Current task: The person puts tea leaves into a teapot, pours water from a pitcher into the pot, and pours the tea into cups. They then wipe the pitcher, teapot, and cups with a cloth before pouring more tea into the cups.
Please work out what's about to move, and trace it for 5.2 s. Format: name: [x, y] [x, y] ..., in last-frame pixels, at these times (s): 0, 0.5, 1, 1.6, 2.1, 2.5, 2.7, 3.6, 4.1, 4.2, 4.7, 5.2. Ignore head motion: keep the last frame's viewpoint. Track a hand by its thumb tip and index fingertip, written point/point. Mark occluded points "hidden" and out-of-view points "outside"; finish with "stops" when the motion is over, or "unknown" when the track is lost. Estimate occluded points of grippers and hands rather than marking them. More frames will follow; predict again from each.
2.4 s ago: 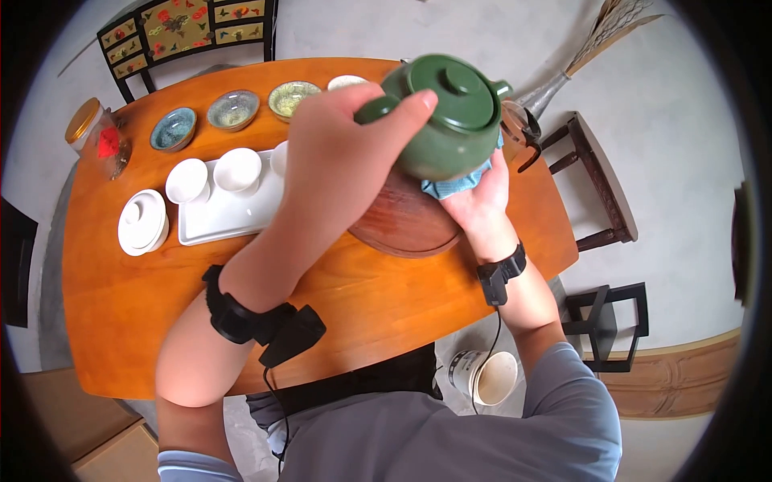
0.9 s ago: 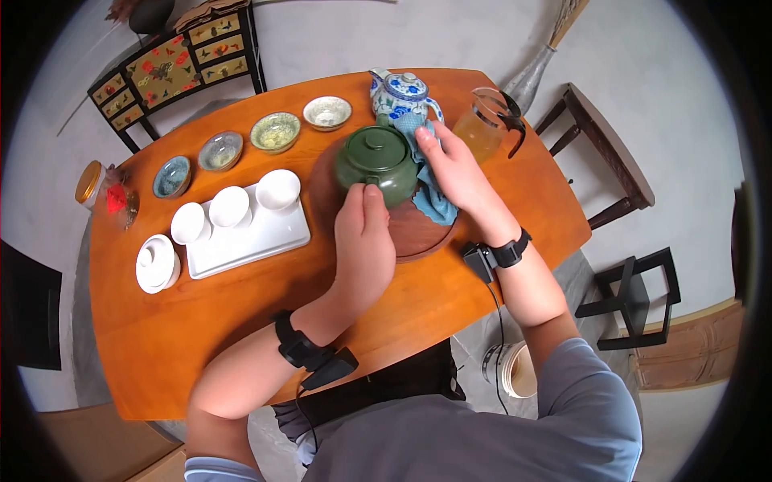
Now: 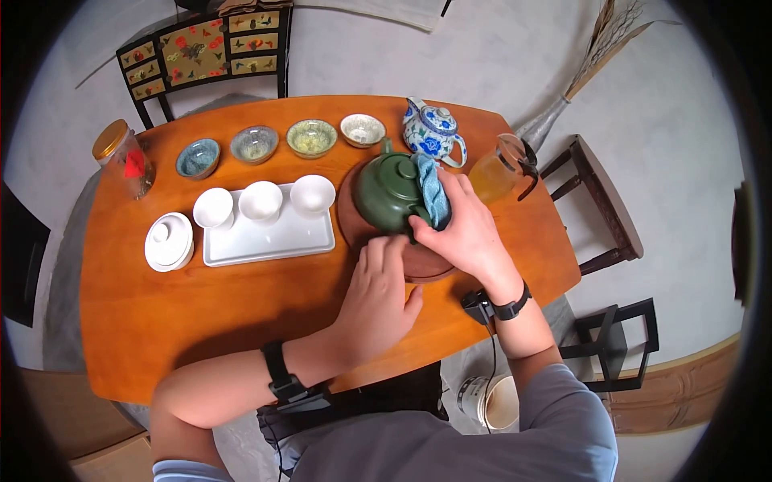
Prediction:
blue cloth: [431, 190] [439, 174] [468, 175] [452, 191] [354, 211] [359, 194] [368, 213] [354, 275] [375, 208] [378, 213] [320, 238] [294, 225]
white teacup: [312, 195] [312, 195] [312, 195] [317, 196] [303, 173] [340, 212] [350, 226] [340, 233] [352, 223] [355, 230] [219, 128] [211, 126]
left hand: [415, 287]/[407, 242] [403, 303]/[409, 275] [393, 267]/[387, 251] [323, 219]/[327, 179] [332, 167]/[292, 154] [363, 211]/[331, 199] [367, 222]/[341, 203] [355, 247]/[338, 204] [382, 260]/[345, 179] [385, 265]/[347, 187] [246, 142]/[236, 90] [229, 147]/[203, 108]
right hand: [415, 222]/[437, 171] [435, 186]/[432, 159] [468, 154]/[467, 152] [490, 176]/[453, 139] [390, 188]/[362, 157] [383, 224]/[362, 190] [382, 218]/[353, 207] [351, 216]/[330, 218] [388, 213]/[358, 195] [388, 213]/[357, 199] [335, 230]/[331, 214] [296, 250]/[295, 193]

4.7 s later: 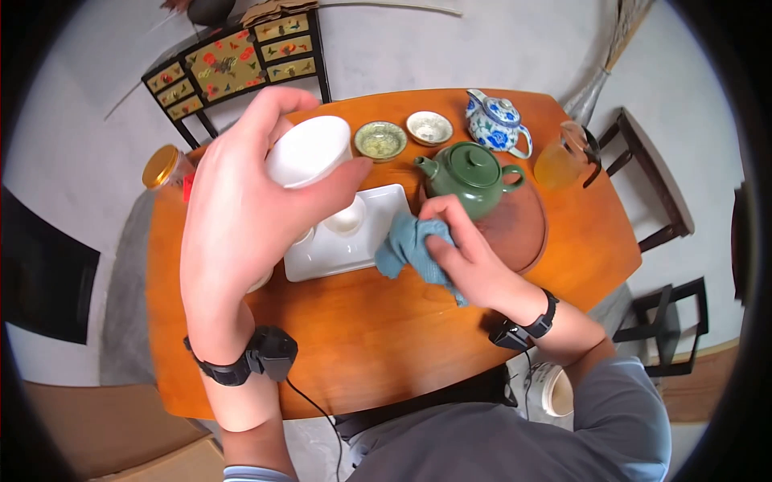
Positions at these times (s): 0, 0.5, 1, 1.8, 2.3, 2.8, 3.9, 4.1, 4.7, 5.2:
blue cloth: [413, 248] [378, 234] [380, 236] [387, 253] [381, 308] [384, 293] [439, 206] [423, 213] [437, 308] [460, 294]
white teacup: [310, 153] [297, 151] [306, 156] [373, 170] [398, 212] [402, 213] [396, 205] stops
white teacup: [345, 217] [345, 217] hidden hidden hidden hidden [330, 189] [355, 187] [438, 246] [440, 264]
left hand: [342, 165]/[318, 110] [325, 173]/[283, 132] [333, 184]/[291, 151] [388, 186]/[374, 145] [397, 230]/[409, 195] [402, 236]/[408, 194] [339, 216]/[339, 171] [371, 207]/[352, 165] [443, 260]/[419, 214] [442, 278]/[431, 233]
right hand: [427, 239]/[422, 223] [383, 259]/[375, 201] [409, 264]/[380, 234] [418, 260]/[404, 255] [409, 308]/[402, 302] [415, 288]/[401, 281] [444, 193]/[445, 154] [462, 198]/[439, 158] [437, 219]/[398, 216] [406, 220]/[390, 235]

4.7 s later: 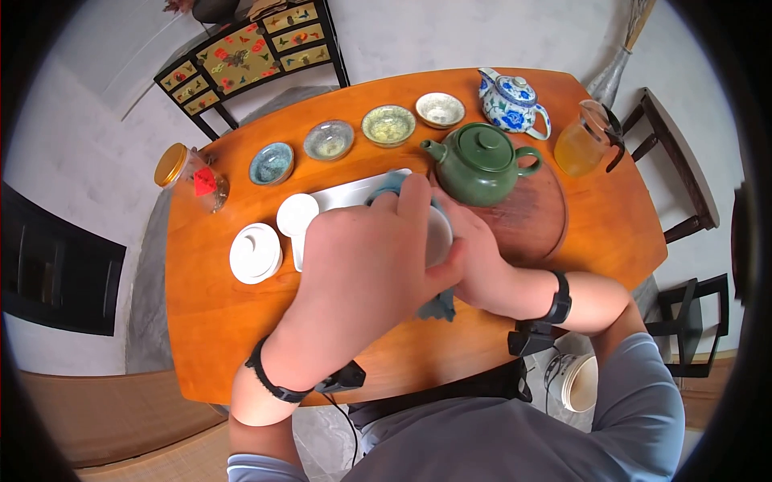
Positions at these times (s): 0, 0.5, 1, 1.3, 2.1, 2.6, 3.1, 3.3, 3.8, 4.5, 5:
blue cloth: [437, 301] [464, 286] [434, 156] [451, 320] [333, 208] [351, 202] [342, 233] [340, 237] [346, 243] [355, 253] [359, 258]
white teacup: [434, 236] [434, 257] [383, 206] [409, 245] [184, 167] [143, 198] [175, 178] [179, 179] [174, 191] [205, 175] [245, 172]
left hand: [443, 251]/[414, 203] [442, 270]/[426, 223] [409, 201]/[370, 184] [409, 248]/[382, 205] [178, 169]/[156, 187] [131, 199]/[129, 197] [169, 184]/[158, 187] [173, 186]/[162, 188] [176, 187]/[162, 188] [213, 176]/[196, 180] [251, 172]/[226, 172]
right hand: [435, 207]/[397, 204] [405, 209]/[391, 223] [473, 169]/[435, 145] [414, 242]/[391, 235] [350, 214]/[343, 194] [353, 265]/[340, 205] [368, 261]/[352, 248] [368, 262]/[350, 251] [374, 257]/[357, 246] [356, 227]/[342, 208] [360, 257]/[342, 225]

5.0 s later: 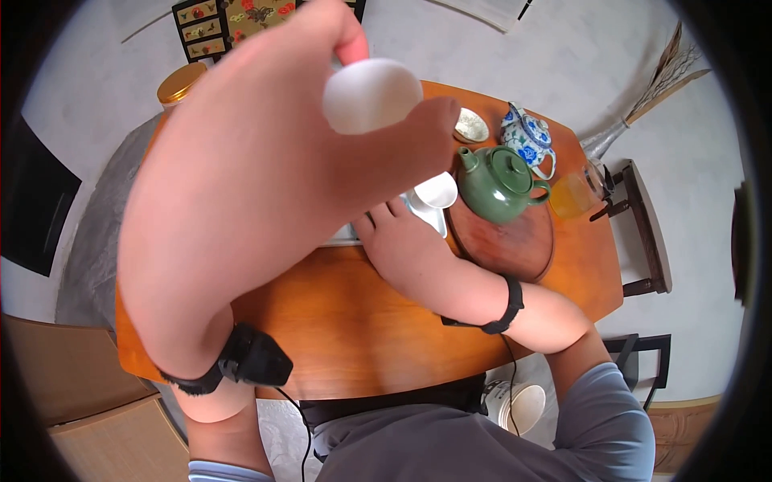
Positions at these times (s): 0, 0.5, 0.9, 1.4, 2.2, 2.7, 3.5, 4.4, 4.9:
blue cloth: [378, 242] [374, 248] [381, 316] [371, 324] [375, 305] [486, 173] [472, 281] [526, 202] [495, 278]
white teacup: [372, 96] [396, 150] [382, 149] [390, 179] stops
white teacup: hidden hidden hidden hidden [333, 188] [392, 139] [459, 233] [470, 204] [478, 245]
left hand: [420, 96]/[367, 82] [404, 169]/[398, 130] [387, 170]/[387, 132] [399, 203]/[402, 169] [332, 216]/[339, 167] [429, 123]/[375, 123] [472, 245]/[464, 202] [499, 206]/[485, 171] [480, 247]/[494, 203]
right hand: [369, 243]/[362, 205] [396, 249]/[382, 232] [397, 302]/[382, 292] [383, 327]/[373, 309] [381, 322]/[373, 297] [519, 161]/[496, 139] [449, 214]/[426, 198] [546, 212]/[531, 190] [449, 215]/[424, 225]

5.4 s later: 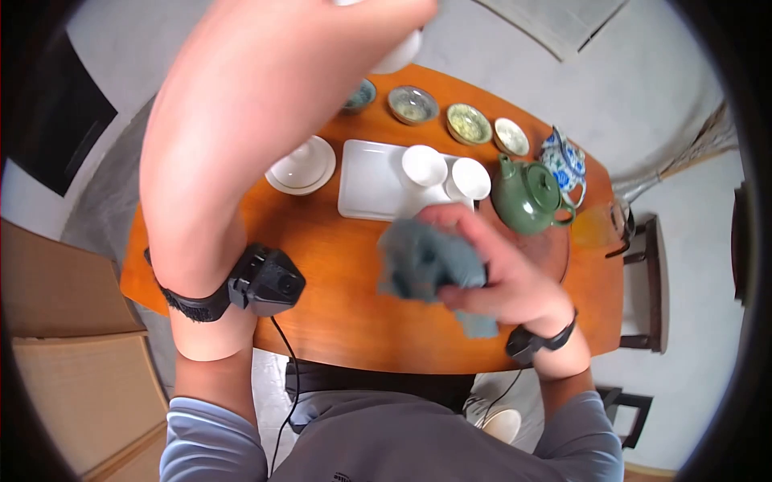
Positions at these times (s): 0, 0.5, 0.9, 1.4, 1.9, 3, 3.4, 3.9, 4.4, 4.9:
blue cloth: [428, 261] [343, 167] [345, 194] [347, 220] [343, 227] [348, 214] [350, 210] [348, 220] [405, 255] [415, 226]
white teacup: [396, 42] outside outside outside outside hidden hidden [391, 118] [384, 164] [379, 163]
left hand: outside/[364, 4] [388, 70]/[344, 33] [419, 122]/[378, 78] [442, 119]/[400, 74] [447, 121]/[406, 76] [284, 97]/[253, 82] [386, 91]/[343, 68] [387, 130]/[382, 110] [371, 181]/[379, 151] [368, 183]/[386, 141]
right hand: [447, 292]/[421, 222] [348, 185]/[359, 139] [345, 223]/[355, 169] [359, 228]/[358, 190] [369, 220]/[362, 211] [362, 202]/[367, 177] [376, 220]/[370, 195] [378, 227]/[368, 213] [401, 270]/[412, 243] [425, 238]/[434, 227]

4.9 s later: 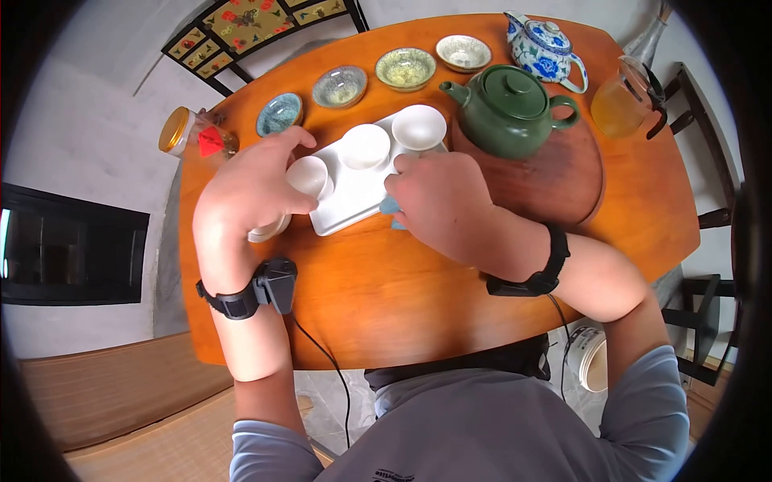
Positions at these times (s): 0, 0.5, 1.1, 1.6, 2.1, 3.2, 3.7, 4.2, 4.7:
blue cloth: [391, 210] [384, 213] [381, 211] [361, 269] [247, 253] [310, 245] [282, 259] [303, 306] [197, 202]
white lidded gaiwan: [269, 225] [269, 225] [257, 216] [219, 241] [245, 274] [255, 256] [239, 259] [189, 205] [181, 218]
left hand: [306, 204]/[308, 152] [248, 213]/[235, 160] [281, 233]/[259, 190] [227, 238]/[207, 211] [274, 269]/[233, 236] [283, 272]/[250, 218] [256, 257]/[232, 225] [198, 198]/[181, 185] [189, 210]/[178, 200]
right hand: [408, 215]/[411, 201] [407, 215]/[406, 207] [402, 208]/[398, 204] [330, 218]/[331, 227] [263, 229]/[231, 222] [291, 190]/[284, 214] [296, 286]/[283, 247] [297, 301]/[287, 283] [208, 204]/[194, 187]

